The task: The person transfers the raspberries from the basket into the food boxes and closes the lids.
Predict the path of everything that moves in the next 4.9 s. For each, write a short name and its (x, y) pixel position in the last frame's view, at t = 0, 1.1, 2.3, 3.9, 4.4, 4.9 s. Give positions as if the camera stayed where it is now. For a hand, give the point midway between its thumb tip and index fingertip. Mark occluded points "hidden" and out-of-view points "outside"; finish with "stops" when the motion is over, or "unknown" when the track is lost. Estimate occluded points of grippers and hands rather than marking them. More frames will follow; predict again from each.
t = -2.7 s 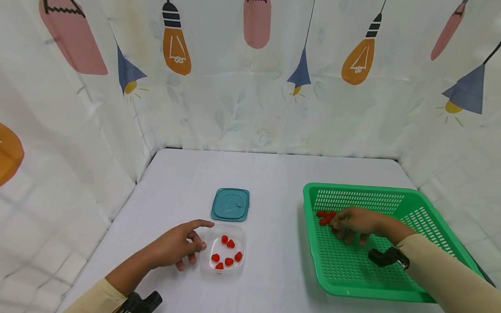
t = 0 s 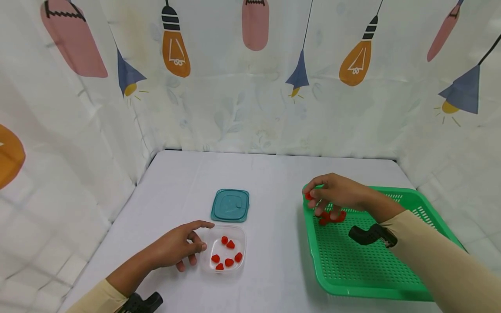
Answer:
small red raspberry: (309, 197) (264, 208) (233, 223) (235, 265) stops
right hand: (301, 197) (255, 210) (222, 224) (282, 199) (310, 202) (318, 214)

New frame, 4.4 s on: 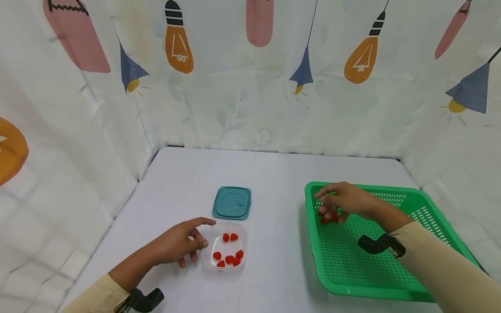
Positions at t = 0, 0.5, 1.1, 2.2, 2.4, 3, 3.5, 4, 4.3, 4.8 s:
right hand: (313, 201) (320, 213) (319, 222) (318, 230) (318, 231) (318, 231) (318, 230) (318, 230) (319, 229) (315, 213)

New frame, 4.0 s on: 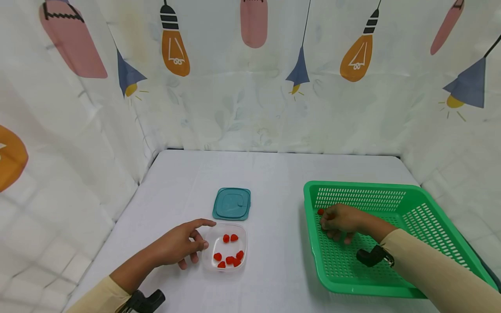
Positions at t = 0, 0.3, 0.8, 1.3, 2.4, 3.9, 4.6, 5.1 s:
small red raspberry: (323, 227) (323, 225) (320, 213) (319, 198) (279, 200) (235, 242) (215, 251) (215, 251)
right hand: (317, 229) (318, 228) (314, 212) (312, 199) (270, 200) (229, 228) (265, 207) (293, 201)

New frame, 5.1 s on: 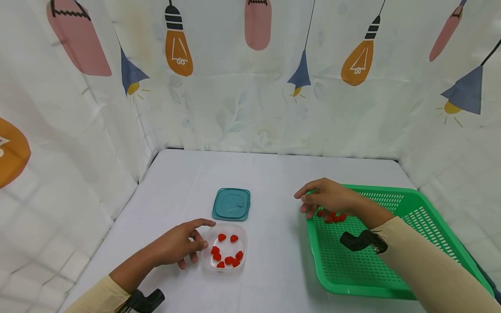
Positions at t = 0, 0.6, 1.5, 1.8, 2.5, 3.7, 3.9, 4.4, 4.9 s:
small red raspberry: (320, 214) (320, 214) (320, 214) (319, 215) (319, 220) (320, 209) (320, 205) (314, 198) (300, 196)
right hand: (294, 202) (316, 202) (314, 214) (314, 216) (313, 221) (314, 207) (315, 203) (309, 198) (294, 196)

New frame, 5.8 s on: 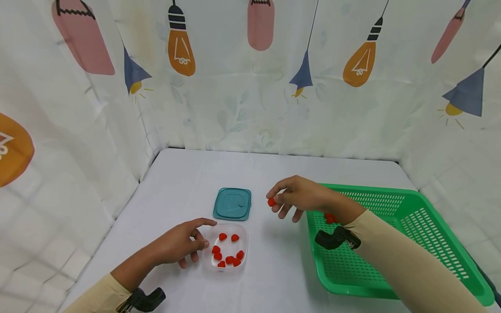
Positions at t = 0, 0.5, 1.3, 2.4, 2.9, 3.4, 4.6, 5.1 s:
small red raspberry: (272, 202) (258, 210) (238, 227) (239, 242) stops
right hand: (264, 202) (250, 210) (229, 227) (277, 204) (302, 201) (317, 203) (326, 219) (325, 220)

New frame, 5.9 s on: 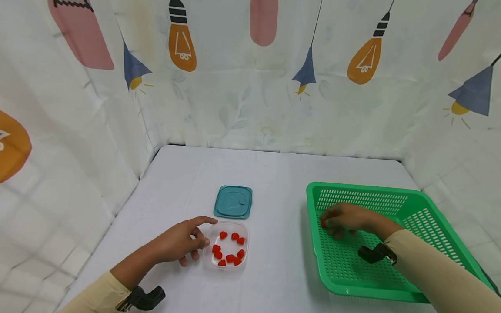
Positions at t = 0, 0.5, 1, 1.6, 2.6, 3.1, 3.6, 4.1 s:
small red raspberry: (324, 223) (323, 224) (328, 217) (328, 199) (295, 190) (274, 195) (254, 207) (238, 223)
right hand: (318, 225) (317, 225) (321, 217) (322, 198) (289, 191) (267, 195) (246, 208) (230, 223)

